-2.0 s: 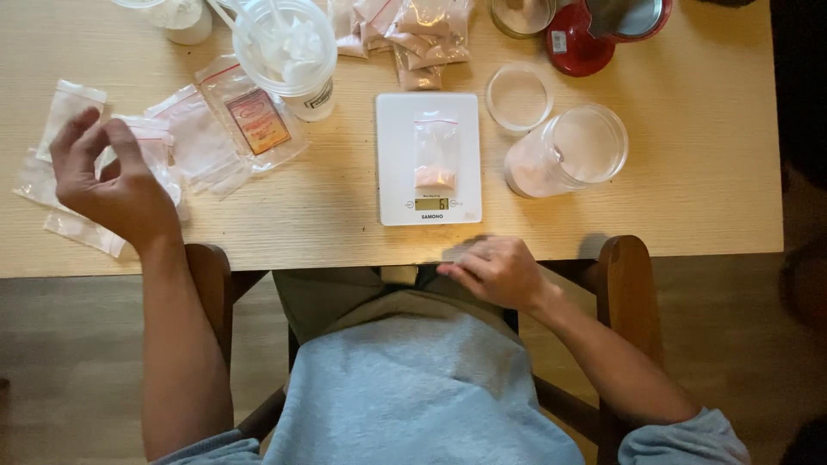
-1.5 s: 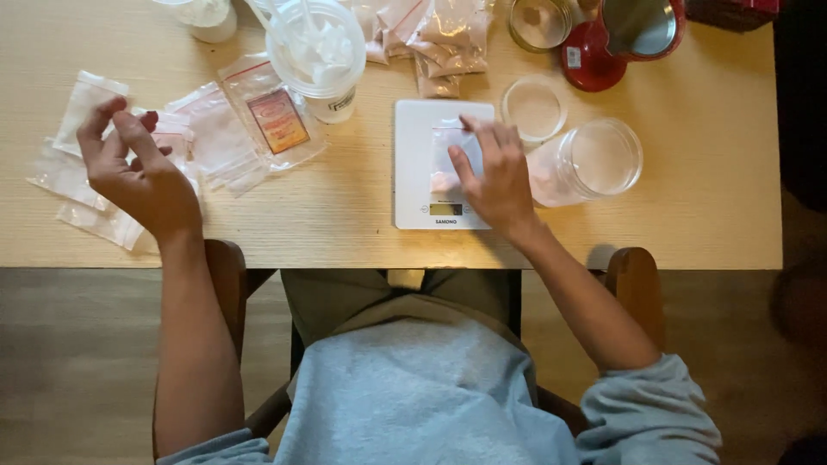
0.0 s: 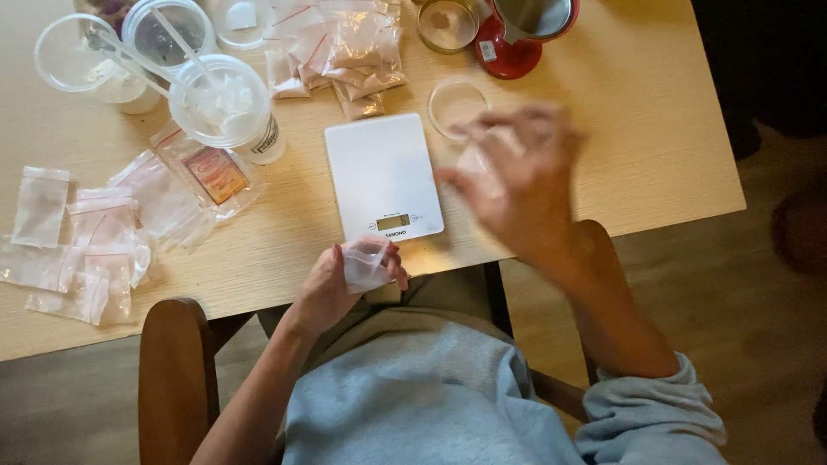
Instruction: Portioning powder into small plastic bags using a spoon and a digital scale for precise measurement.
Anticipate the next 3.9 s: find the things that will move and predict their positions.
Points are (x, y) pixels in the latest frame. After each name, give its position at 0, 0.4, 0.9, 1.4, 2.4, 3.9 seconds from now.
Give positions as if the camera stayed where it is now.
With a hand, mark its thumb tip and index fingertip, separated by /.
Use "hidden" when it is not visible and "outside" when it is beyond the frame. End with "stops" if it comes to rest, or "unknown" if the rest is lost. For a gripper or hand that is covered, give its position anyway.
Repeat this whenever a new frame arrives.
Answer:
small zip bag with pink powder: (366, 265) (361, 255) (349, 249) (366, 259) stops
white plastic spoon: hidden hidden (552, 107) (420, 199) (394, 223) (413, 199)
left hand: (336, 238)/(400, 245) (326, 225)/(395, 236) (312, 226)/(379, 228) (336, 225)/(402, 244) (340, 223)/(395, 258) (347, 231)/(389, 257)
right hand: (440, 170)/(456, 130) (491, 129)/(509, 117) (545, 111)/(559, 104) (444, 171)/(453, 170) (394, 203)/(399, 195) (425, 153)/(428, 161)

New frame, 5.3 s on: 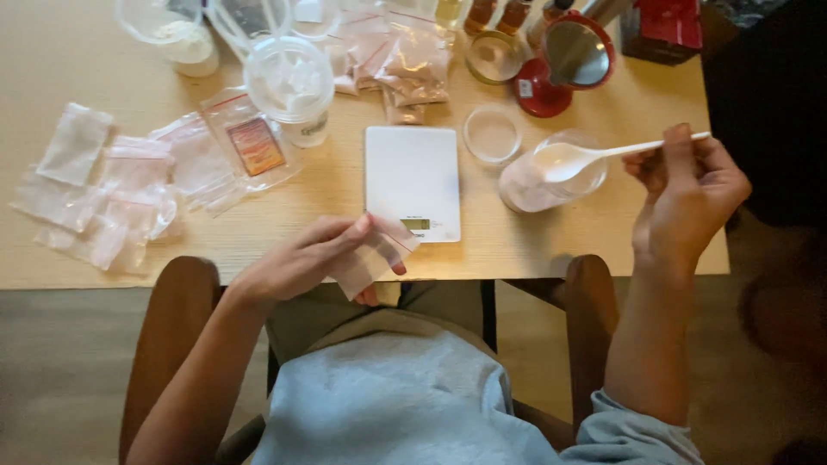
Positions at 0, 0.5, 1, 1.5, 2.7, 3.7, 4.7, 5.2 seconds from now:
small zip bag with pink powder: (375, 256) (394, 197) (422, 176) (424, 174) (424, 174) (413, 258) (395, 264) (391, 264)
white plastic spoon: (614, 151) (617, 155) (612, 157) (612, 158) (556, 151) stops
left hand: (369, 222)/(409, 244) (385, 174)/(407, 167) (417, 153)/(421, 133) (412, 151)/(417, 124) (405, 160)/(401, 134) (400, 245)/(404, 237) (390, 245)/(389, 250) (384, 241)/(385, 248)
right hand: (677, 123)/(665, 148) (654, 137)/(654, 142) (651, 140)/(648, 148) (653, 140)/(652, 144) (663, 151)/(645, 163) (429, 248)/(428, 246) (406, 266)/(407, 263) (411, 271)/(409, 270)

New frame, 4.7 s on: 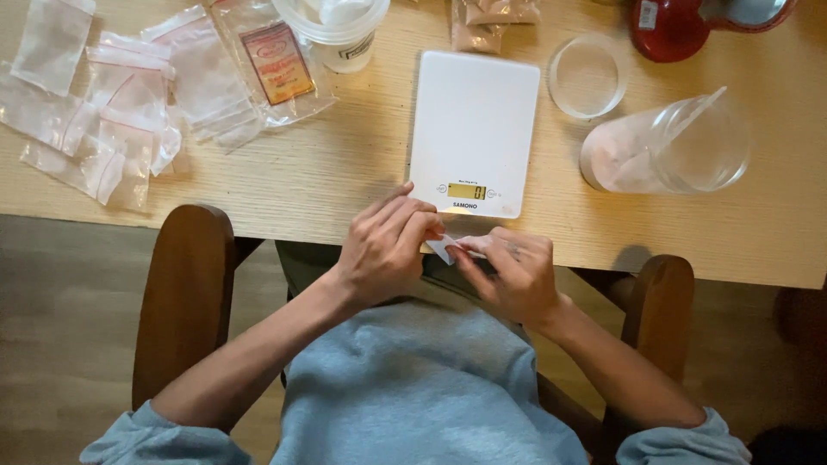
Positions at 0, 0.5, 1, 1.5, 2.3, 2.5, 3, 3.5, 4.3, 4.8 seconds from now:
small zip bag with pink powder: (443, 247) (439, 246) (459, 262) (454, 256) (496, 121) outside outside outside hidden hidden
small empty clear zip bag: hidden hidden hidden hidden hidden hidden hidden hidden (196, 66) (156, 88)
left hand: (441, 221)/(438, 227) (434, 217)/(434, 225) (453, 256)/(456, 263) (440, 236)/(435, 239) (287, 155)/(296, 153) (236, 123)/(253, 120) (111, 49)/(141, 43) (74, 43)/(88, 46) outside (33, 50)/outside
right hand: (455, 248)/(458, 244) (461, 255)/(459, 253) (461, 267)/(461, 266) (470, 266)/(476, 264) (555, 140)/(551, 135) outside outside (297, 117)/(308, 123) (183, 24)/(192, 16) (171, 69)/(174, 36)

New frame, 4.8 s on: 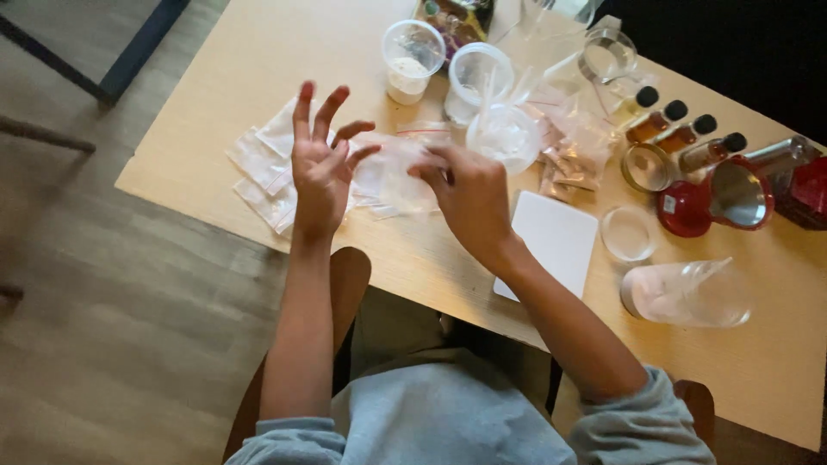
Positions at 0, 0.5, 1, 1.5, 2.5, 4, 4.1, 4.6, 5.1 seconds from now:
white plastic spoon: (702, 276) (702, 276) (702, 276) (702, 276) (702, 276) (726, 288) (721, 276) (709, 267) (726, 270)
small empty clear zip bag: (398, 174) (540, 286) (553, 288) (533, 297) (532, 305) (533, 295) (533, 294) (537, 296) (538, 300)
left hand: (347, 141)/(309, 83) (500, 253)/(535, 216) (547, 276)/(550, 277) (530, 291)/(530, 288) (544, 334)/(568, 283) (540, 320)/(546, 280) (540, 320)/(546, 281) (543, 324)/(553, 284) (545, 327)/(556, 286)
right hand: (412, 168)/(424, 153) (536, 283)/(555, 260) (556, 298)/(571, 273) (541, 309)/(553, 287) (524, 351)/(532, 318) (727, 287)/(745, 282) (742, 282)/(759, 280) (711, 269)/(718, 266) (716, 257)/(727, 264)

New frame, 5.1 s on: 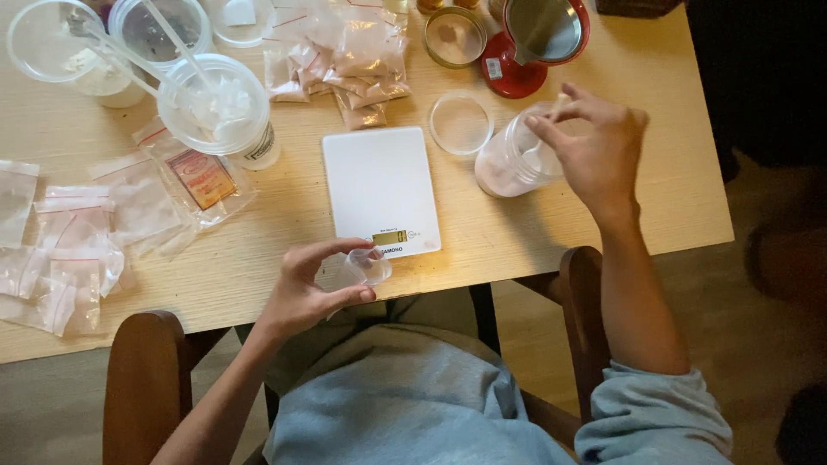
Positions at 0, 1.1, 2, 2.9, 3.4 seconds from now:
white plastic spoon: (543, 132) (524, 175) (560, 157) (536, 190) (528, 182)
clear jar of pink powder: (522, 152) (513, 175) (520, 180) (520, 180) (515, 172)
right hand: (530, 121)/(543, 124) (531, 163)/(527, 152) (563, 144)/(567, 154) (531, 190)/(522, 186) (540, 181)/(523, 172)

